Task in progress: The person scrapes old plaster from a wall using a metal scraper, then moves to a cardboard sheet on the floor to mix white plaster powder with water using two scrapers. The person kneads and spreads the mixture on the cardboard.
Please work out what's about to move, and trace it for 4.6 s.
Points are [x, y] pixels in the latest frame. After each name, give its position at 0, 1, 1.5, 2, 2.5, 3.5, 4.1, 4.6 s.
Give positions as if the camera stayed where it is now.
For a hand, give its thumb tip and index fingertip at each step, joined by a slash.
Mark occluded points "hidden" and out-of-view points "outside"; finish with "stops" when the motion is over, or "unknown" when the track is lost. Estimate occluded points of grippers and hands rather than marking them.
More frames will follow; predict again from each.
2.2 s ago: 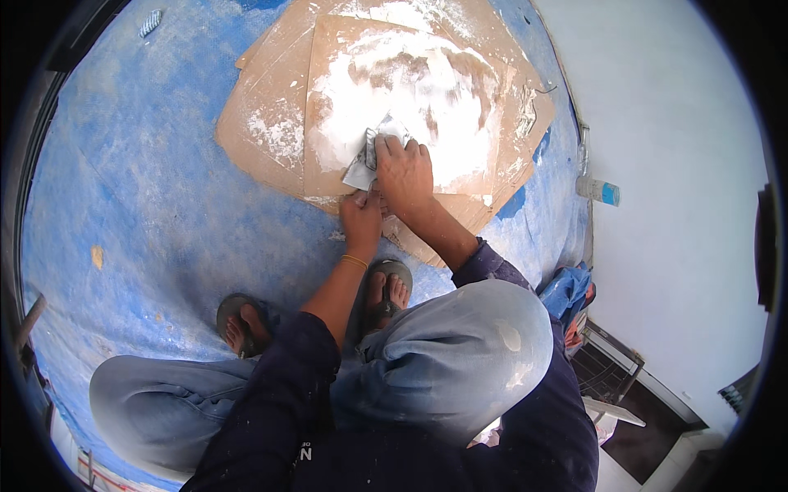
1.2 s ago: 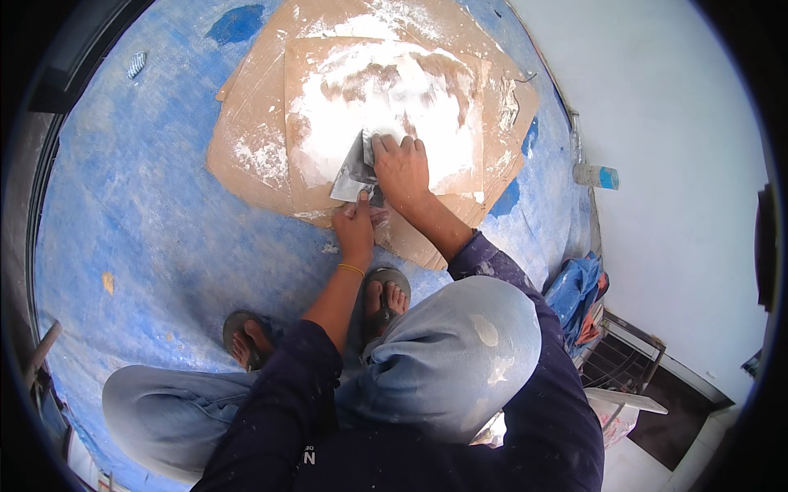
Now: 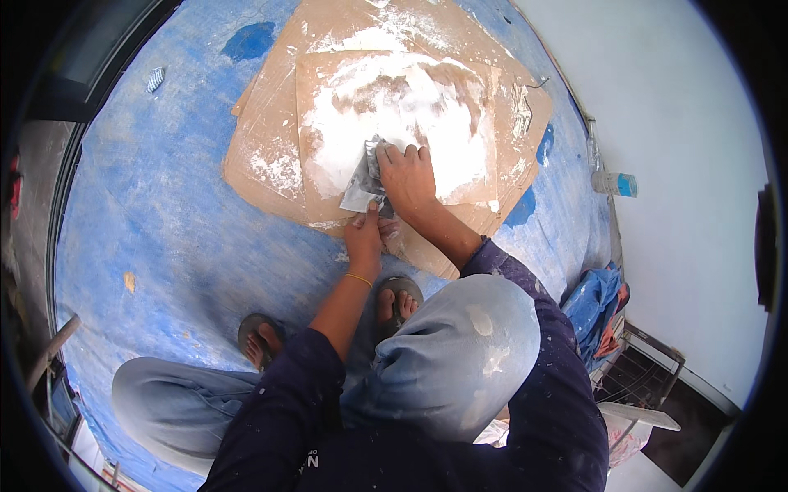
larger rectangular metal scraper: [362, 184] [361, 184] [337, 172] [345, 183] [254, 177] [303, 187] outside outside
smaller rectangular metal scraper: [378, 157] [383, 180] [352, 152] [357, 161] [400, 178] [523, 72] [652, 141] [687, 134]
plaster-covered mixing board: [396, 129] [396, 129] [396, 129] [396, 129] [396, 129] [410, 124] [472, 66] [496, 39]
left hand: [376, 200]/[383, 215] [361, 202]/[362, 219] [347, 200]/[347, 218] [351, 204]/[349, 222] [231, 180]/[224, 197] [302, 134]/[302, 160] outside outside
right hand: [389, 160]/[383, 142] [406, 204]/[395, 183] [357, 181]/[355, 164] [368, 165]/[367, 149] [408, 185]/[394, 162] [517, 78]/[518, 77] [660, 148]/[645, 137] [694, 139]/[678, 129]

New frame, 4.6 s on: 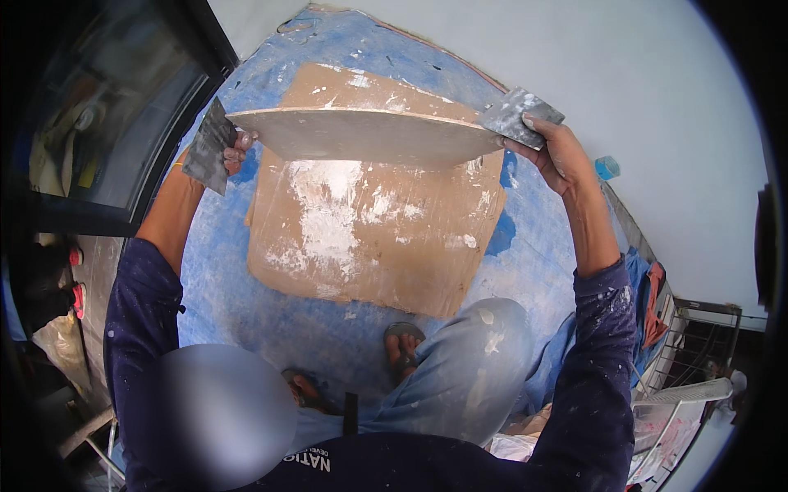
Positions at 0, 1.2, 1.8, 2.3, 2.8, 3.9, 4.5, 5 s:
larger rectangular metal scraper: [211, 146] [333, 204] [426, 149] [440, 135] [434, 92] hidden hidden hidden
smaller rectangular metal scraper: [521, 118] [460, 196] [484, 161] [483, 140] [460, 145] hidden hidden hidden
plaster-covered mixing board: [367, 133] [392, 204] stops
brown paper plaster sack: hidden [572, 419] [572, 419] [572, 419] [572, 419] [572, 419] [572, 419] [556, 489]
left hand: [255, 130]/[266, 148] [324, 164]/[343, 189] [416, 161]/[415, 159] [423, 145]/[428, 144] [422, 94]/[422, 97] unknown
right hand: [527, 118]/[512, 120] [468, 195]/[459, 193] [494, 171]/[483, 166] [493, 130]/[482, 129] [466, 124]/[454, 131] unknown

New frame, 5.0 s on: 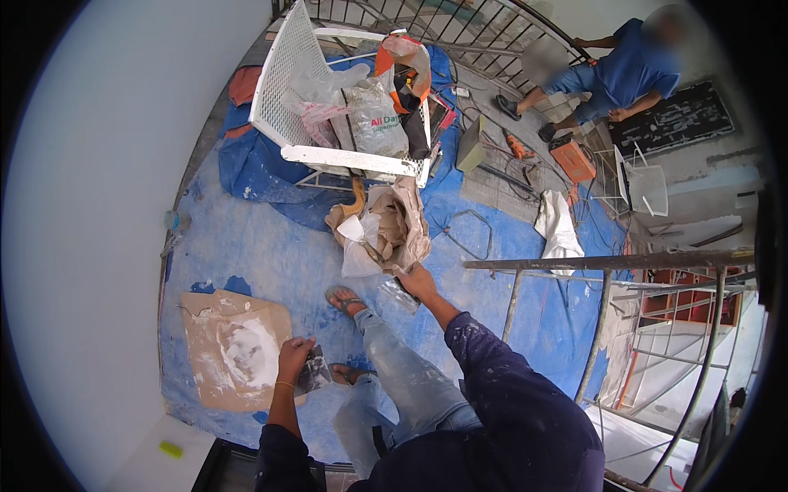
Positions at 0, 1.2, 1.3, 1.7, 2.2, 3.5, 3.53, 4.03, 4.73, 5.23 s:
larger rectangular metal scraper: [313, 370] [348, 238] [343, 243] [327, 267] [269, 337] [194, 335] [195, 337] [203, 384] [239, 379] [251, 370]
smaller rectangular metal scraper: [399, 294] [403, 230] [402, 230] [385, 236] [267, 284] [154, 299] [156, 296] [182, 345] [237, 361] [238, 360]
brown paper plaster sack: [384, 229] [387, 236] [382, 235] [362, 247] [297, 289] [173, 278] [175, 275] [174, 290] [185, 299] [185, 299]
putty knife with white-coated blade: [352, 230] [334, 232] [327, 232] [314, 263] [272, 327] [215, 354] [216, 356] [226, 400] [255, 388] [259, 372]
left hand: [311, 337]/[309, 350] [343, 222]/[342, 228] [337, 226]/[334, 231] [312, 254]/[310, 259] [250, 330]/[255, 334] [181, 333]/[187, 333] [183, 336]/[189, 337] [190, 382]/[195, 381] [227, 382]/[236, 383] [239, 372]/[247, 372]
right hand: [392, 269]/[408, 270] [391, 212]/[397, 210] [388, 212]/[394, 210] [366, 223]/[367, 211] [251, 280]/[254, 274] [142, 296]/[140, 286] [143, 292]/[142, 282] [168, 334]/[167, 330] [221, 350]/[227, 349] [235, 363]/[239, 360]

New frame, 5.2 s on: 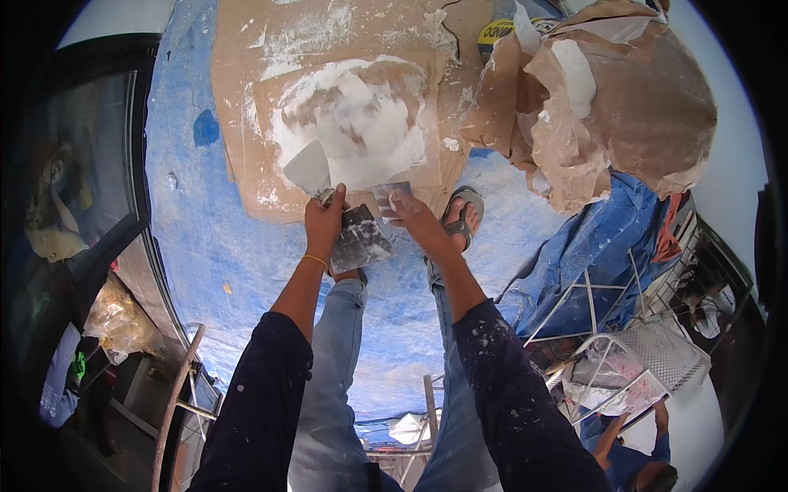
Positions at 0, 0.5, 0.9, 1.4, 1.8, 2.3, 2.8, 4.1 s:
larger rectangular metal scraper: [359, 239] [408, 219] hidden hidden hidden hidden hidden hidden
smaller rectangular metal scraper: [392, 202] [428, 204] hidden hidden hidden hidden hidden [419, 211]
brown paper plaster sack: [591, 108] [591, 108] [591, 108] [627, 96] [639, 92] [636, 90] [644, 90] [610, 119]
putty knife with white-coated blade: [311, 172] [381, 158] [635, 262] [641, 96] [611, 94] [600, 65] [594, 66] [567, 82]
left hand: [343, 183]/[340, 204] [406, 179]/[399, 192] [651, 298]/[616, 253] [691, 160]/[643, 106] [703, 157]/[677, 82] [691, 144]/[653, 68] [691, 148]/[655, 71] [553, 218]/[551, 142]
right hand: [388, 197]/[385, 192] [460, 211]/[468, 194] [657, 315]/[634, 266] [661, 116]/[653, 113] [624, 104]/[622, 112] [611, 74]/[612, 87] [615, 65]/[616, 84] [584, 106]/[591, 109]

